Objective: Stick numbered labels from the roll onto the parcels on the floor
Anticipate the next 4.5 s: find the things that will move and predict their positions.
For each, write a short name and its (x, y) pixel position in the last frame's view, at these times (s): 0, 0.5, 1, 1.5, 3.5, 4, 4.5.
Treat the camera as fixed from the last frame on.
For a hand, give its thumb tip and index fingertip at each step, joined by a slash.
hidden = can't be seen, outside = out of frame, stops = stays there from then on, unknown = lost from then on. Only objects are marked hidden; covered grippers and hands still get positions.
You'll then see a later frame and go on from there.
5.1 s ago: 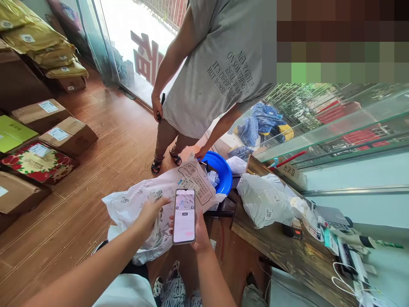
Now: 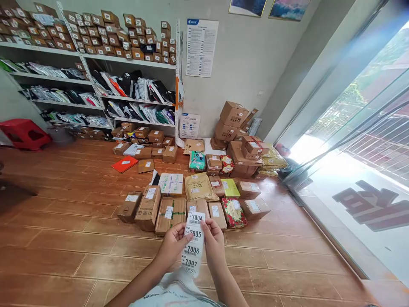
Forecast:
strip of numbered labels: (193, 242) (208, 235) (226, 231) (235, 230) (225, 197) (241, 189) (247, 183)
left hand: (196, 233)/(194, 228) (210, 271)/(209, 262) (181, 269)/(178, 268) (157, 255)/(151, 261) (218, 200)/(211, 204) (219, 198)/(212, 199) (240, 184)/(236, 188)
right hand: (202, 222)/(202, 224) (220, 209)/(219, 210) (270, 204)/(268, 208) (286, 209)/(291, 215) unknown

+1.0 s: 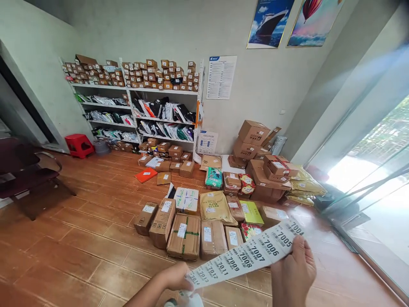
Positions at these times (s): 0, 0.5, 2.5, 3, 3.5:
strip of numbered labels: (246, 257) (256, 258) (244, 220) (264, 214) (271, 207)
left hand: (194, 294)/(191, 292) (171, 271)/(163, 277) (236, 222)/(229, 225) (238, 220)/(229, 220) (262, 207)/(257, 211)
right hand: (297, 232)/(296, 237) (319, 240)/(328, 251) unknown

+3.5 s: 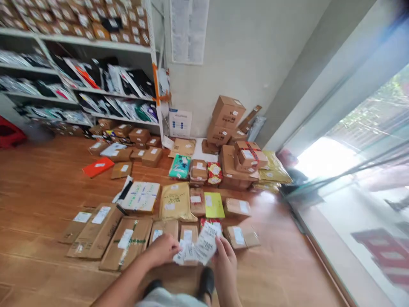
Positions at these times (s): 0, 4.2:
strip of numbered labels: (199, 247) (236, 219)
brown cardboard box with black printed characters: (237, 208) (248, 210)
left hand: (184, 251)/(174, 260) (234, 204)/(233, 205)

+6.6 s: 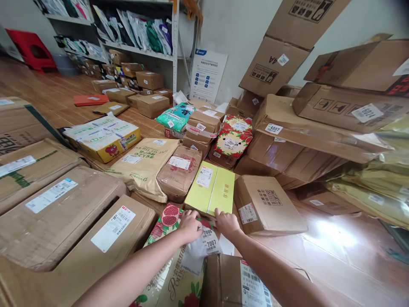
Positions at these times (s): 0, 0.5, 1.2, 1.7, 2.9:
strip of numbered labels: (204, 245) (190, 243) (133, 246) (141, 235) (140, 259)
left hand: (203, 230)/(202, 231) (182, 237)/(175, 248) (141, 214)/(141, 222) (147, 213)/(152, 212) (152, 231)/(150, 240)
right hand: (218, 221)/(216, 214) (182, 246)/(181, 237) (141, 217)/(143, 219) (150, 202)/(153, 206) (174, 189)/(180, 190)

